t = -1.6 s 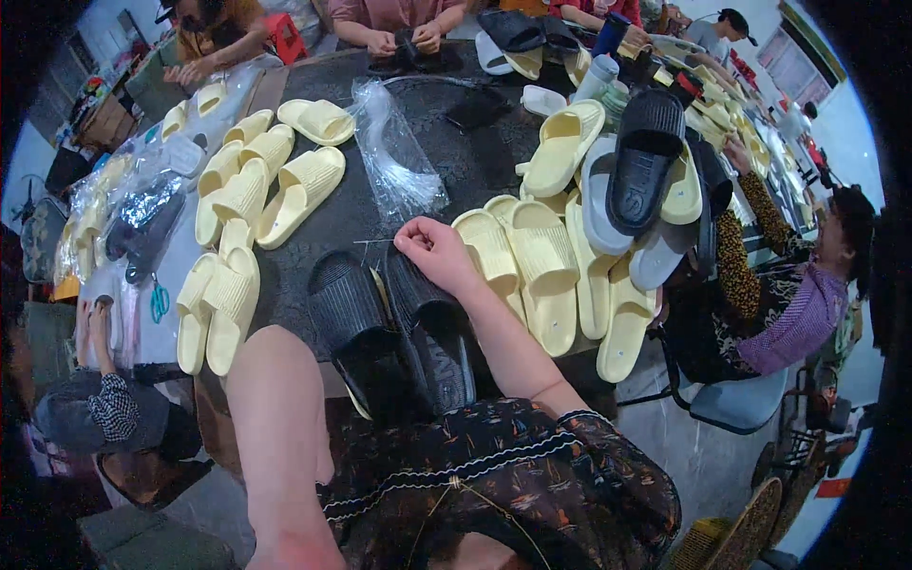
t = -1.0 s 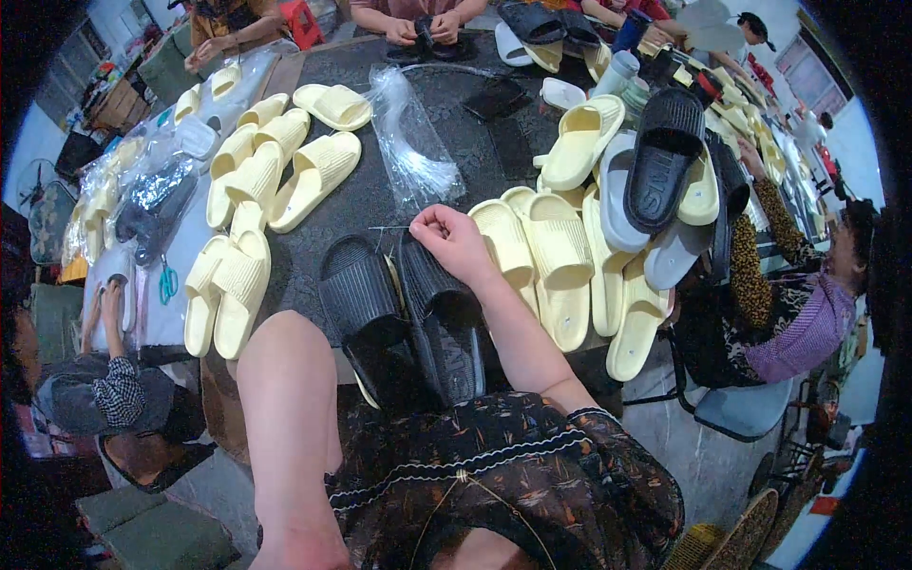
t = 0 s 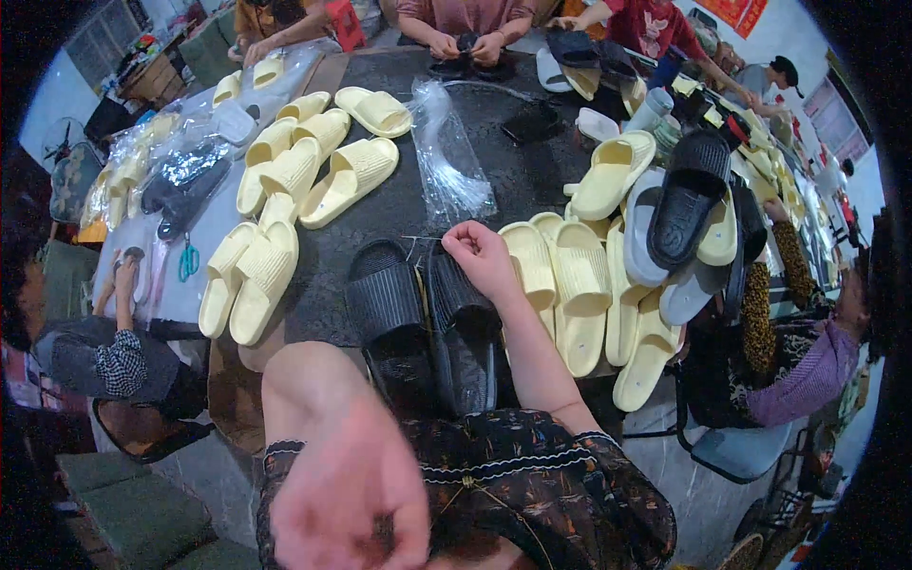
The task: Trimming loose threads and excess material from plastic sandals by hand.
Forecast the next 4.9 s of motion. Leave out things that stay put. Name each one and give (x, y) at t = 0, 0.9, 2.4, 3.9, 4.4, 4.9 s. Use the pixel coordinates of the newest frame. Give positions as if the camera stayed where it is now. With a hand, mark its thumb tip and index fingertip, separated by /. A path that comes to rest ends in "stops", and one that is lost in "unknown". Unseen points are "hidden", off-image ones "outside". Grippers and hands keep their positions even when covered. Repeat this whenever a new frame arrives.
thin clear plastic tie: (425, 238) (452, 240) stops
left hand: (432, 558)/(424, 556) (444, 243)/(437, 239) (441, 239)/(435, 222) (446, 240)/(441, 225) stops

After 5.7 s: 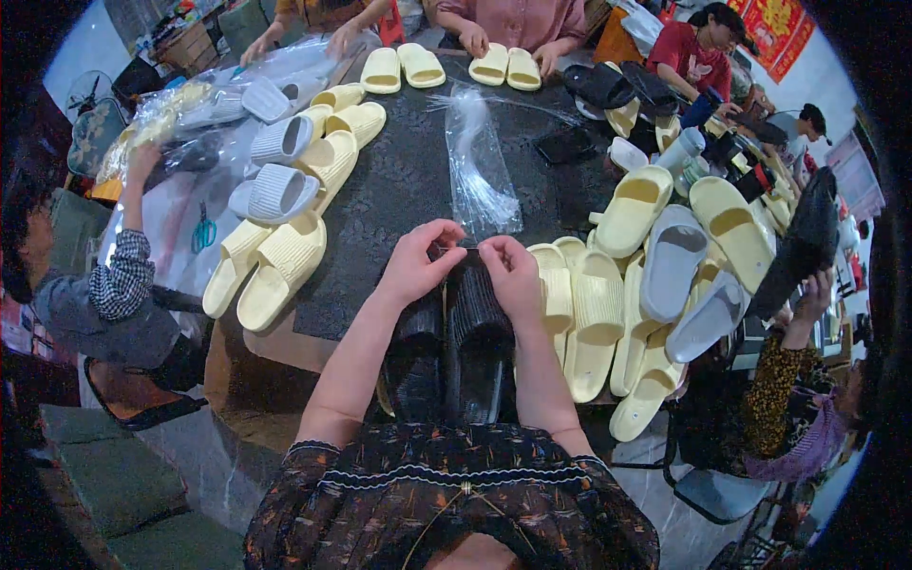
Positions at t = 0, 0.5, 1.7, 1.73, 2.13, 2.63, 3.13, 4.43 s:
black ribbed slide sandal: (415, 346) (415, 346) (415, 346) (415, 346) (415, 346) (415, 346) (415, 346) (405, 330)
black ribbed slide sandal: (477, 342) (477, 342) (477, 342) (477, 342) (477, 342) (477, 342) (477, 342) (473, 321)
thin clear plastic tie: (472, 248) (472, 246) (472, 251) (474, 249) (469, 248) (473, 250) hidden (412, 241)
left hand: (462, 253)/(459, 239) (459, 250)/(454, 245) (462, 254)/(456, 248) (463, 254)/(457, 248) (458, 248)/(450, 243) (463, 255)/(457, 247) (442, 228)/(439, 224) (268, 162)/(264, 154)
right hand: (484, 246)/(483, 246) (483, 246)/(484, 246) (480, 249)/(481, 249) (480, 248)/(481, 249) (477, 251)/(478, 251) (480, 249)/(480, 250) (469, 335)/(487, 332) (430, 340)/(455, 342)

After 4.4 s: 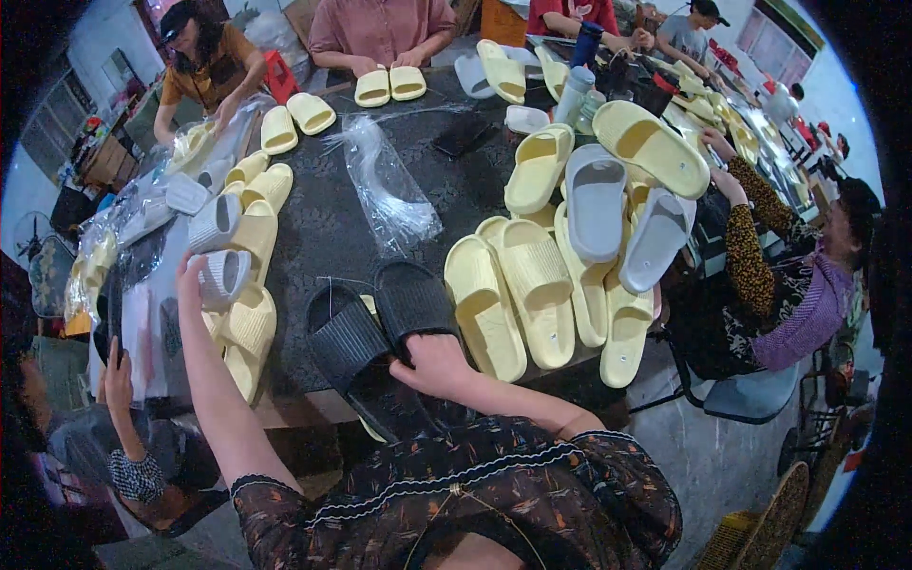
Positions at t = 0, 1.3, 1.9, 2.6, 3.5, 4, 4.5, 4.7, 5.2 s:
black ribbed slide sandal: (362, 362) (503, 246) stops
black ribbed slide sandal: (420, 331) (604, 226) stops
light grey ribbed slide sandal: (221, 278) (371, 311) (372, 322) (373, 368) stops
light grey ribbed slide sandal: (212, 225) (449, 326) (439, 334) (432, 346) stops
left hand: (201, 256)/(196, 251) (390, 334)/(397, 306) (368, 287)/(355, 245) (378, 364)/(374, 322) (373, 285)/(373, 284) (368, 285)/(369, 275) (379, 288)/(376, 279) (385, 294)/(382, 284) (377, 289)/(371, 282)
right hand: (390, 363)/(414, 356) (571, 263)/(595, 231) (468, 339)/(467, 289) (459, 343)/(439, 308) (441, 339)/(436, 305) (400, 288)/(404, 283) (404, 289)/(405, 283) (401, 294)/(401, 288) (407, 283)/(408, 276)

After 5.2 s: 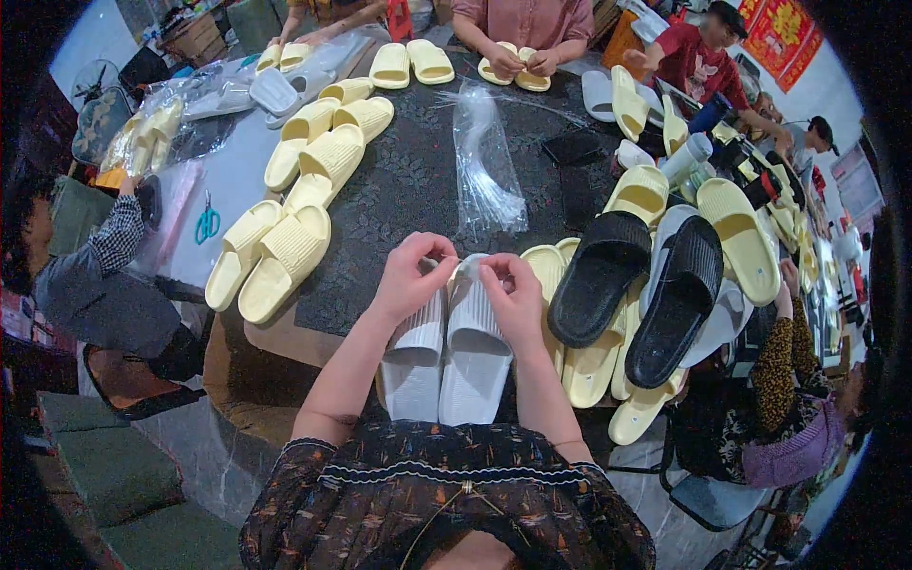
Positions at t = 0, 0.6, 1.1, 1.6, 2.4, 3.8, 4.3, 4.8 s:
left hand: (453, 262)/(449, 253) (461, 273)/(458, 262) (462, 276)/(460, 267) (457, 265)/(453, 255) (464, 279)/(459, 267) (458, 269)/(454, 259) stops

